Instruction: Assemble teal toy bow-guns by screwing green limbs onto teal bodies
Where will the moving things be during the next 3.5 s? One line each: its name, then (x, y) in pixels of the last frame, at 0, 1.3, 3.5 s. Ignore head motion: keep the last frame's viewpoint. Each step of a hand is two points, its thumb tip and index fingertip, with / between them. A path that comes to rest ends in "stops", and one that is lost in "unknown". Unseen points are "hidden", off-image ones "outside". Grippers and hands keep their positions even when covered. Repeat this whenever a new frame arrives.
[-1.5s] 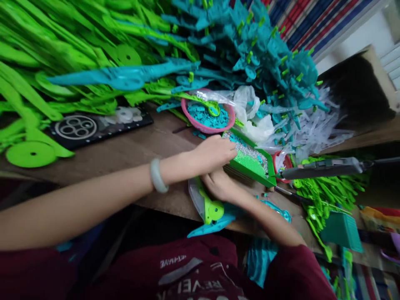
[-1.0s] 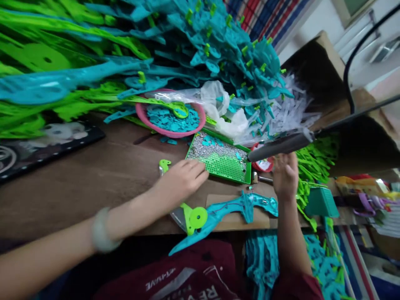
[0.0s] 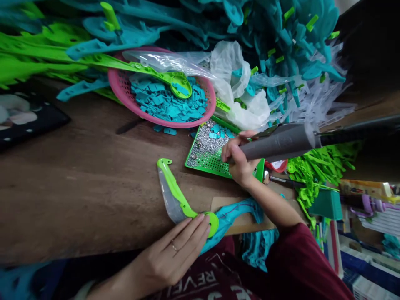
teal bow body with green limb and wires: (238, 209) (229, 220) (239, 214)
grey electric screwdriver: (275, 142) (171, 147) (296, 158)
right hand: (232, 147)/(240, 136) (106, 168)/(135, 169) (245, 158)/(245, 143)

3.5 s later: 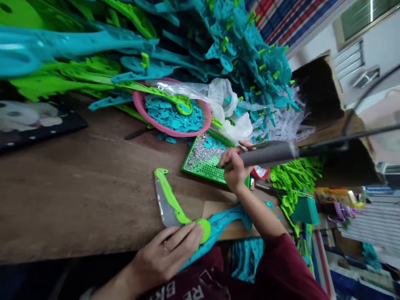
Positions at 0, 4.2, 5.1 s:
teal bow body with green limb and wires: (229, 216) (196, 237) (174, 217)
grey electric screwdriver: (266, 155) hidden (335, 191)
left hand: (189, 249)/(203, 238) (173, 242)/(192, 234) (197, 248)/(208, 231)

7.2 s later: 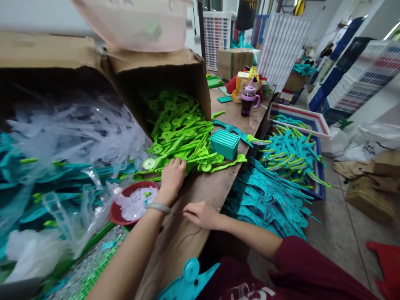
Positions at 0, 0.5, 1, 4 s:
teal bow body with green limb and wires: (178, 288) outside outside outside
green plastic limb: (225, 165) (225, 165) (162, 246) outside
left hand: (181, 167)/(185, 166) outside/(202, 279) outside unknown
right hand: (182, 216)/(181, 216) (228, 170)/(226, 172) (167, 258)/(161, 246) (213, 240)/(212, 242)

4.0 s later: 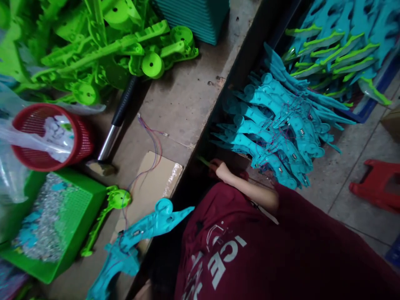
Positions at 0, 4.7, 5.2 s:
bunch of green plastic limbs: (204, 161) outside outside

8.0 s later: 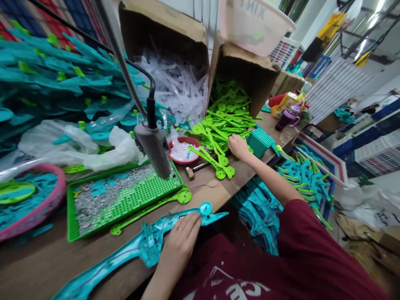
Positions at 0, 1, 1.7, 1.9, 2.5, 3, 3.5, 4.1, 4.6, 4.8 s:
teal bow body with green limb and wires: (141, 246) (131, 250) stops
bunch of green plastic limbs: (216, 155) (216, 155) (216, 155) (216, 155) (217, 138) (217, 146) stops
green plastic limb: hidden (168, 216) (189, 232) (157, 226) (175, 230) (167, 244) (170, 241) (135, 270) (142, 231) (155, 218)
left hand: (193, 232)/(203, 221) (201, 204)/(205, 206) (175, 233)/(178, 242) (139, 236)/(161, 217) (193, 226)/(198, 229) (182, 241)/(194, 247) (186, 234)/(194, 239) (168, 253)/(177, 247) (175, 213)/(178, 224) (179, 204)/(181, 218)
right hand: (230, 144)/(230, 143) (231, 177)/(228, 175) (206, 221)/(199, 221) (201, 216)/(198, 215) (221, 146)/(217, 140) (221, 173)/(223, 176) (226, 171)/(228, 172) (216, 206)/(211, 208) (179, 222)/(174, 217) (184, 215)/(181, 212)

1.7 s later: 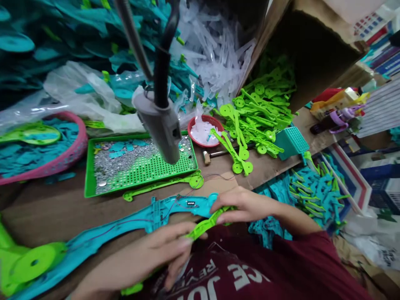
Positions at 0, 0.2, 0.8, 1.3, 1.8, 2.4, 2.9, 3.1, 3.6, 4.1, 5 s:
bunch of green plastic limbs: (236, 146) (236, 146) (244, 126) (241, 136) stops
green plastic limb: (197, 232) (165, 215) (182, 216) (172, 230) (175, 231) (137, 255) (150, 216) (164, 205) (196, 275) (164, 288) (170, 277)
left hand: (182, 230)/(183, 235) (146, 224)/(170, 203) (201, 220)/(203, 221) (188, 236)/(196, 240) (193, 232)/(198, 233) (172, 251)/(181, 239) (186, 208)/(186, 216) (192, 199)/(191, 211) (207, 299)/(209, 296) (186, 246)/(179, 293) (200, 249)/(191, 269)
right hand: (218, 229)/(209, 222) (212, 217)/(208, 211) (247, 138)/(243, 129) (238, 166)/(238, 169) (243, 166)/(245, 167) (229, 208)/(223, 208) (188, 217)/(184, 207) (194, 210)/(191, 204) (203, 229)/(203, 231) (194, 240)/(193, 245) (192, 238)/(196, 239)

